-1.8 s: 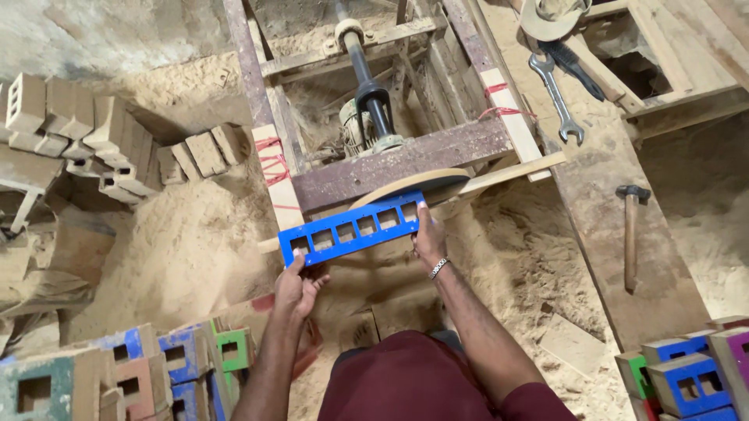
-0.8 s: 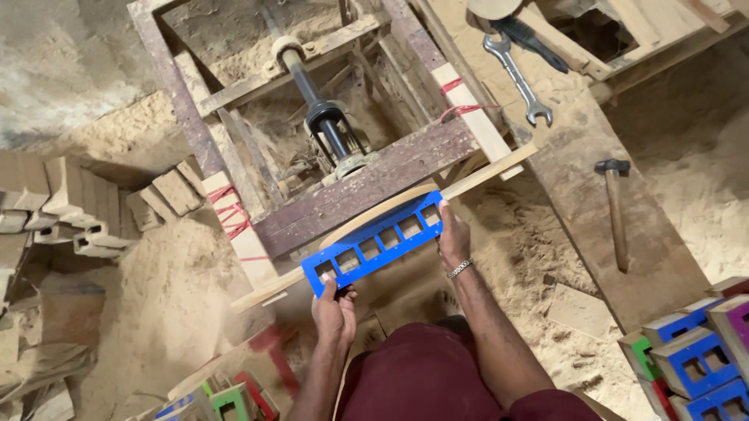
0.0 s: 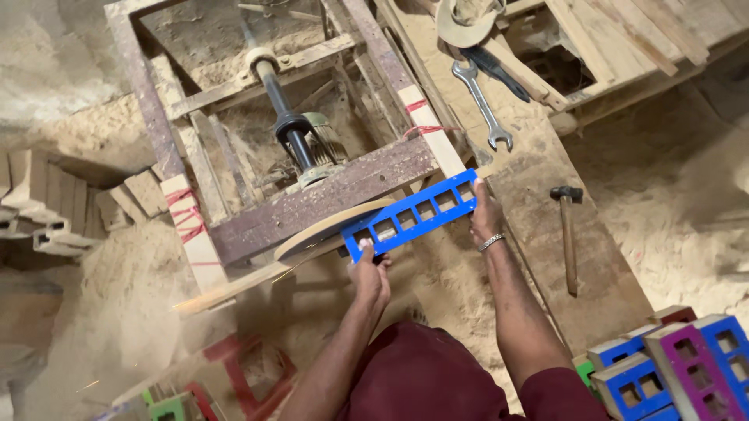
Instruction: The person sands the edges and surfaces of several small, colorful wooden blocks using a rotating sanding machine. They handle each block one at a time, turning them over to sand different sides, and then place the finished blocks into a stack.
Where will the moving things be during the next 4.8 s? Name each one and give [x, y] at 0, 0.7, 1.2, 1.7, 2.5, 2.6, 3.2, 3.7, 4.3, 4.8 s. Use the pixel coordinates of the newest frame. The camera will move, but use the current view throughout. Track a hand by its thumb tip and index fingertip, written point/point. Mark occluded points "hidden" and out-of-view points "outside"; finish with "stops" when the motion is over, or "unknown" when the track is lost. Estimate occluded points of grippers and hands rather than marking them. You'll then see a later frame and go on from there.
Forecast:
blue-faced wooden block with six square holes: [412, 216] [379, 301] [293, 282] [296, 271] [373, 231] [383, 226] [452, 226] [413, 331] [388, 378] [419, 351]
left hand: [366, 243]/[370, 244] [314, 338]/[311, 321] [245, 312]/[252, 311] [248, 306]/[254, 302] [326, 260]/[331, 264] [337, 254]/[342, 258] [398, 266]/[388, 258] [341, 362]/[329, 337] [324, 392]/[329, 375] [332, 371]/[340, 357]
right hand: [480, 180]/[466, 190] [481, 285]/[445, 272] [360, 247]/[357, 272] [365, 232]/[358, 236] [442, 194]/[433, 197] [451, 190]/[442, 196] [533, 193]/[507, 189] [509, 342]/[488, 277] [421, 413]/[431, 345] [489, 357]/[490, 311]

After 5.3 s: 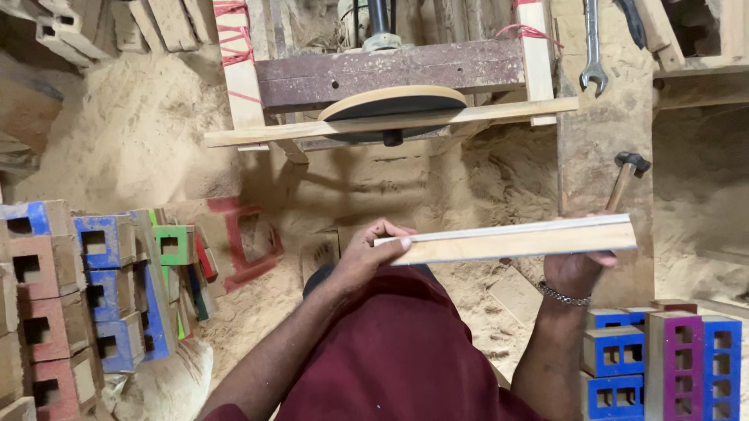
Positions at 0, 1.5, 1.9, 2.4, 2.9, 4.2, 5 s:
blue-faced wooden block with six square holes: [503, 241] [433, 128] [451, 120] [457, 101] [464, 118] [382, 199] [418, 192]
left hand: [406, 239]/[407, 240] [363, 137]/[376, 145] [383, 123]/[392, 130] [412, 99]/[422, 105] [393, 129]/[407, 136] [367, 167]/[375, 179] [405, 162]/[407, 174]
right hand: [611, 249]/[590, 222] [507, 103]/[487, 124] [536, 100]/[520, 120] [535, 85]/[511, 119] [555, 104]/[537, 117] [388, 149]/[376, 166] [429, 143]/[416, 159]

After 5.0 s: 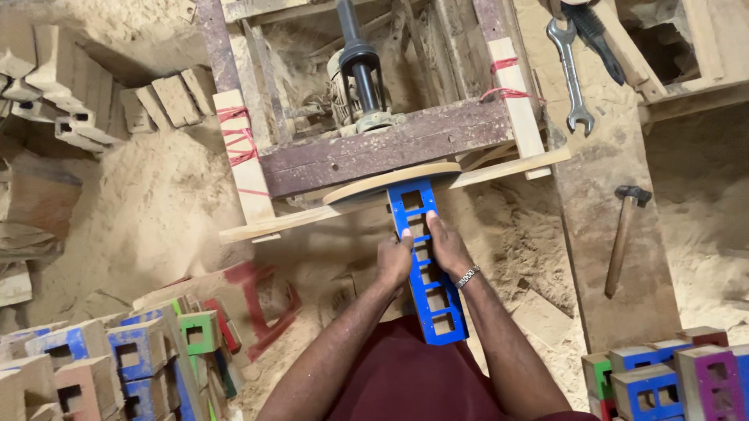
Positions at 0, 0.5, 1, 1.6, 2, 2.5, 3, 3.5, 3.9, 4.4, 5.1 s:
blue-faced wooden block with six square holes: [427, 261] [459, 254] [477, 276] [386, 274] [392, 273] [423, 261] [462, 254] [446, 305] [370, 283] [312, 230] [353, 213]
left hand: [410, 233]/[414, 241] [441, 225]/[443, 232] [462, 285]/[452, 254] [366, 241]/[378, 251] [373, 242]/[381, 250] [405, 232]/[410, 242] [442, 224]/[443, 231] [406, 290]/[401, 269] [311, 294]/[310, 278] [269, 248]/[270, 236] [310, 231]/[308, 221]
right hand: [432, 214]/[420, 224] [466, 206]/[450, 218] [496, 276]/[481, 253] [391, 226]/[381, 236] [395, 226]/[388, 243] [430, 215]/[416, 221] [469, 207]/[455, 214] [433, 291]/[443, 265] [452, 274]/[439, 271] [391, 210]/[377, 229] [435, 190]/[419, 192]

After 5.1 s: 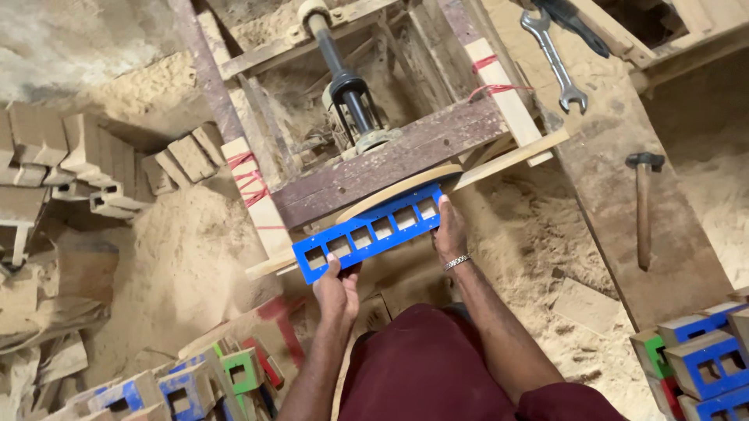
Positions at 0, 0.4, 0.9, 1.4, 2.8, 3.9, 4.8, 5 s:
blue-faced wooden block with six square holes: [370, 233] [408, 217] [460, 195] [484, 202] [367, 235] [475, 185] [487, 293] [446, 302]
left hand: [331, 256]/[328, 247] [372, 239]/[367, 231] [421, 216]/[417, 215] [441, 231]/[434, 222] [328, 260]/[332, 253] [441, 209]/[437, 203] [477, 299]/[466, 269] [427, 269]/[437, 265]
right hand: [445, 197]/[431, 203] [487, 182]/[471, 180] [538, 159]/[523, 180] [569, 169]/[543, 186] [440, 201]/[432, 200] [553, 146]/[536, 153] [501, 299]/[507, 262] [448, 263]/[432, 259]

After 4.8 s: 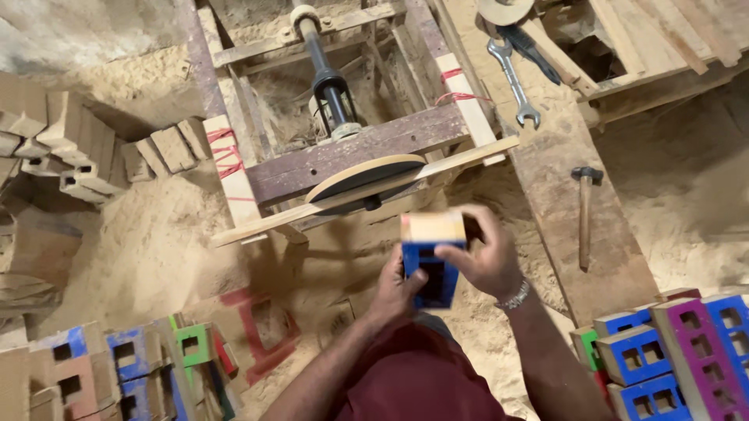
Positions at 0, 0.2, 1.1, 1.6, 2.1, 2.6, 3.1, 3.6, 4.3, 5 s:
blue-faced wooden block with six square holes: [432, 257] [399, 275] [382, 260] [412, 249] [439, 237] [434, 247] [376, 265] [380, 261] [429, 242] [460, 264]
left hand: [424, 265]/[419, 242] [383, 242]/[395, 242] [361, 230]/[368, 239] [392, 219]/[397, 224] [419, 208]/[419, 213] [427, 262]/[422, 239] [353, 234]/[364, 244] [361, 230]/[369, 240] [408, 215]/[411, 226] [402, 261]/[406, 262]
right hand: [438, 253]/[448, 224] [400, 233]/[389, 233] [379, 214]/[375, 228] [412, 204]/[409, 219] [439, 194]/[431, 207] [447, 247]/[446, 232] [374, 219]/[367, 235] [380, 215]/[376, 228] [430, 198]/[423, 206] [421, 271]/[427, 237]

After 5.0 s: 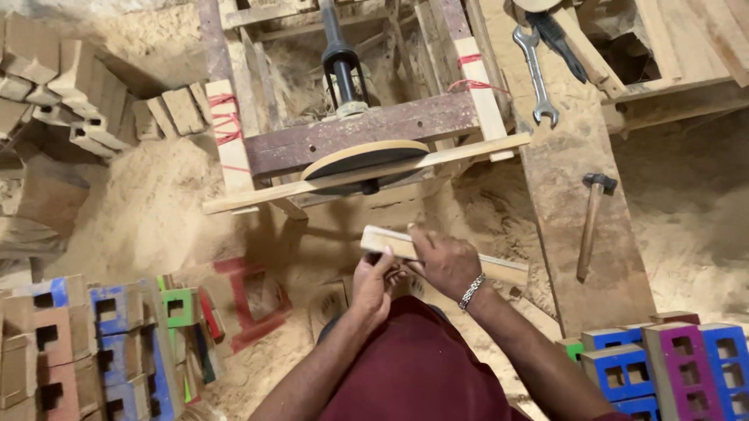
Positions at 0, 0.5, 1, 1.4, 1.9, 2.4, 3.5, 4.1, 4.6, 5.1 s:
blue-faced wooden block with six square holes: [445, 255] [375, 241] [334, 216] [318, 177] [327, 173] [375, 164] [491, 157] [569, 248] [559, 263] [496, 263]
left hand: [387, 245]/[392, 246] [317, 254]/[335, 248] [276, 238]/[293, 226] [276, 189]/[285, 189] [287, 183]/[294, 188] [338, 173]/[345, 183] [434, 168]/[439, 168] [498, 234]/[497, 224] [488, 248]/[488, 246] [411, 234]/[423, 241]
right hand: [403, 257]/[413, 223] [365, 263]/[376, 237] [413, 192]/[399, 187] [384, 162]/[376, 165] [394, 156]/[389, 161] [446, 148]/[439, 155] [581, 154]/[560, 144] [682, 307]/[661, 281] [665, 317]/[657, 303] [573, 305]/[573, 278]

